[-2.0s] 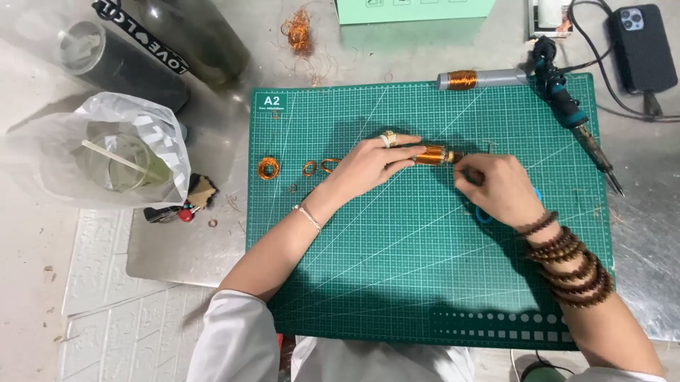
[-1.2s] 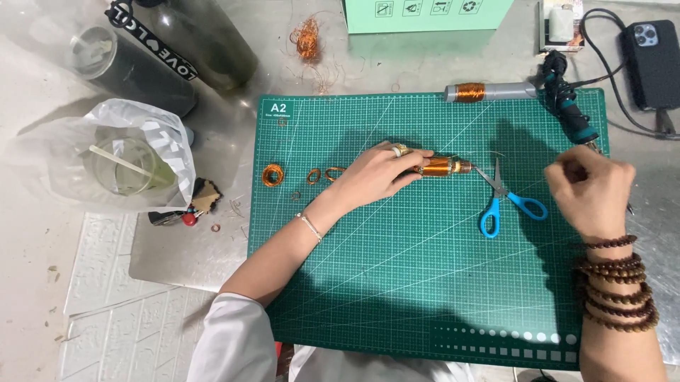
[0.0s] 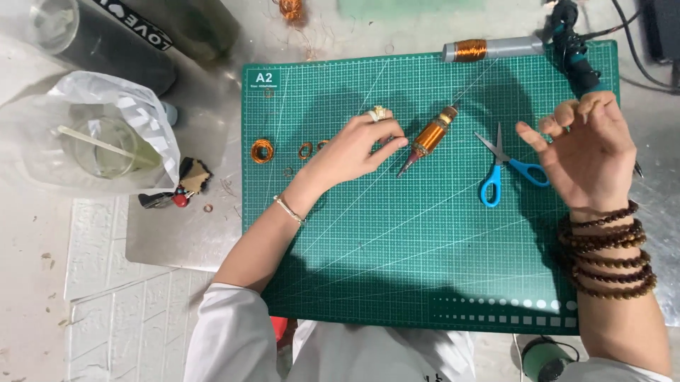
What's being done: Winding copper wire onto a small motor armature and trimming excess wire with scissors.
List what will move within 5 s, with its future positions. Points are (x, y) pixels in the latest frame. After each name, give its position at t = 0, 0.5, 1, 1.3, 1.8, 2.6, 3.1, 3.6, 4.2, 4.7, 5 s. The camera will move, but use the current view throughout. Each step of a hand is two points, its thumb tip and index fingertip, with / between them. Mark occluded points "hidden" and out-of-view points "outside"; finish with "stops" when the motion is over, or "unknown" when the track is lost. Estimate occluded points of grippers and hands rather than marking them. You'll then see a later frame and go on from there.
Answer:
copper-wound motor armature: (430, 136) (428, 130) (426, 136) (428, 146) (429, 152) stops
left hand: (406, 143)/(398, 148) (436, 179)/(449, 169) (399, 173)/(404, 161) (392, 158)/(379, 161) (389, 174)/(384, 189) (380, 139)/(380, 136) (429, 150)/(421, 143) (426, 148)/(418, 145) (425, 152)/(426, 142) (426, 150)/(425, 143) (425, 150)/(423, 148)
right hand: (589, 111)/(584, 116) (483, 181)/(463, 179) (466, 111)/(461, 106) (478, 140)/(469, 160) (455, 142)/(473, 147) (463, 157)/(478, 156) (459, 162)/(473, 156) (459, 162)/(473, 157) (507, 122)/(514, 108) (445, 160)/(440, 150) (448, 157)/(443, 158)

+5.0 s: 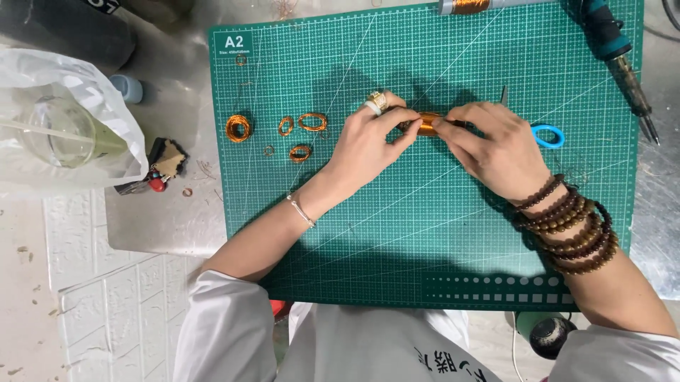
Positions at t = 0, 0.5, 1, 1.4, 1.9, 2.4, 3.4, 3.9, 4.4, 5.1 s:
left hand: (418, 122)/(415, 119) (418, 124)/(415, 120) (417, 122)/(414, 121) (415, 123)/(412, 122) (417, 124)/(414, 123) (422, 125)/(415, 124) (405, 119)/(403, 120) (396, 125)/(402, 115) (379, 122)/(372, 108) (391, 136)/(387, 147)

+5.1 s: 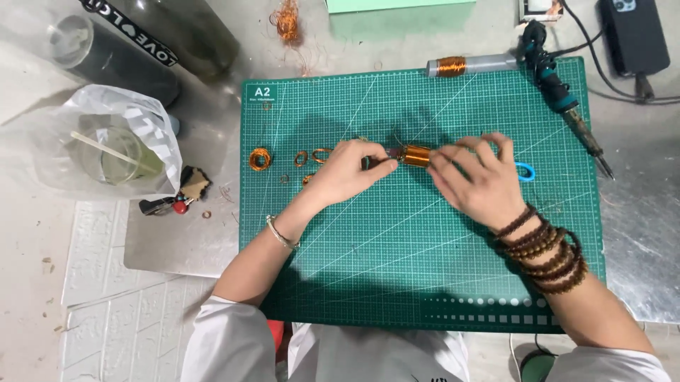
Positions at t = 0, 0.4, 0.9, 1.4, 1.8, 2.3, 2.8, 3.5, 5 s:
thin copper wire strand: hidden (409, 178) (406, 188) (427, 185) (469, 177) hidden hidden (440, 168) (480, 167)
left hand: (391, 165)/(388, 175) (409, 174)/(411, 179) (409, 171)/(411, 174) (405, 159)/(407, 163) (411, 168)/(415, 159) (414, 165)/(418, 160) (416, 163)/(419, 156) (416, 167)/(417, 166) (417, 161)/(418, 155)
right hand: (430, 168)/(431, 158) (411, 186)/(405, 183) (406, 200)/(401, 198) (448, 200)/(455, 222) (498, 186)/(510, 210) (547, 144)/(571, 172) (616, 112)/(620, 150) (444, 171)/(449, 172) (519, 153)/(530, 174)

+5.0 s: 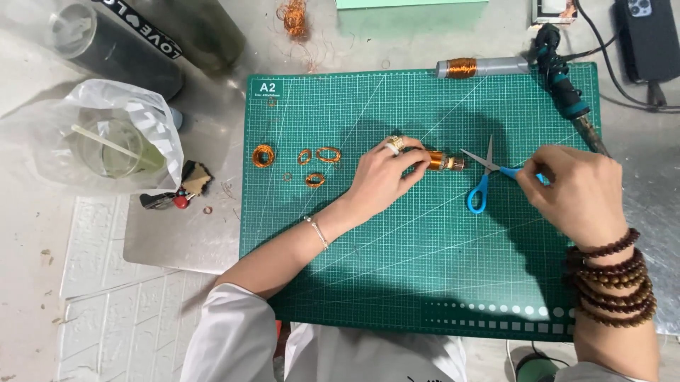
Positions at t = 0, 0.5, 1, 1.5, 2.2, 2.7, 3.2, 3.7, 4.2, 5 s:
thin copper wire strand: (489, 172) (475, 173) (481, 191) (477, 187) (467, 189) (477, 172) (485, 172) (491, 171) (492, 172) (464, 168)
left hand: (425, 163)/(427, 158) (443, 168)/(445, 159) (473, 193)/(483, 177) (464, 185)/(466, 183) (464, 190)/(459, 195) (458, 179)/(454, 183) (458, 180)/(455, 182) (457, 178)/(457, 178) (457, 175)/(458, 176) (455, 172)/(458, 173)
right hand: (530, 160)/(540, 181) (497, 178)/(495, 185) (489, 202)/(483, 207) (491, 190)/(494, 214) (476, 186)/(468, 196) (497, 173)/(492, 175) (511, 165)/(510, 175) (520, 165)/(520, 170) (530, 163)/(531, 172) (489, 181)/(486, 163)

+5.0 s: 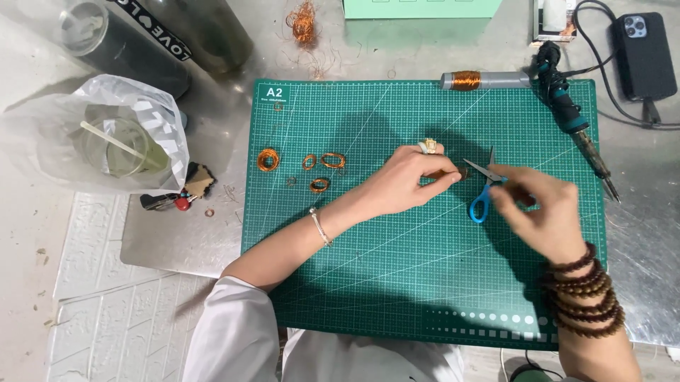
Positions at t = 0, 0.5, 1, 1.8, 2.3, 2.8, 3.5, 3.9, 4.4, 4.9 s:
thin copper wire strand: (467, 176) (470, 182) (470, 181) (471, 186) (480, 184) (478, 191) (475, 189) (474, 187) (468, 189) (469, 185)
left hand: (459, 180)/(461, 181) (463, 185)/(463, 184) (462, 183)/(466, 178) (459, 177)/(466, 155) (473, 200)/(481, 180) (473, 205)/(480, 200) (469, 197)/(470, 197) (465, 196)/(466, 196) (462, 195)/(465, 191) (453, 190)/(453, 191)
right hand: (491, 190)/(488, 172) (477, 195)/(495, 163) (478, 190)/(477, 185) (479, 195)/(477, 202) (489, 189)/(479, 197) (488, 191)/(478, 198) (487, 188)/(480, 192) (491, 185)/(484, 186) (475, 193)/(473, 191) (483, 186)/(483, 192)

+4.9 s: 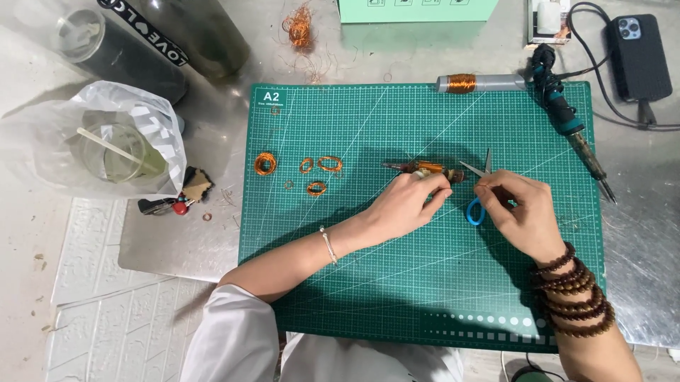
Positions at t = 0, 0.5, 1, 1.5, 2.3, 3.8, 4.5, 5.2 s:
left hand: (449, 192)/(449, 193) (441, 196)/(439, 202) (456, 196)/(458, 174) (452, 197)/(455, 195) (438, 191)/(436, 191) (412, 177)/(417, 164) stops
right hand: (479, 188)/(479, 194) (488, 182)/(489, 188) (472, 192)/(474, 194) (467, 194)/(465, 198) (478, 188)/(479, 195) stops

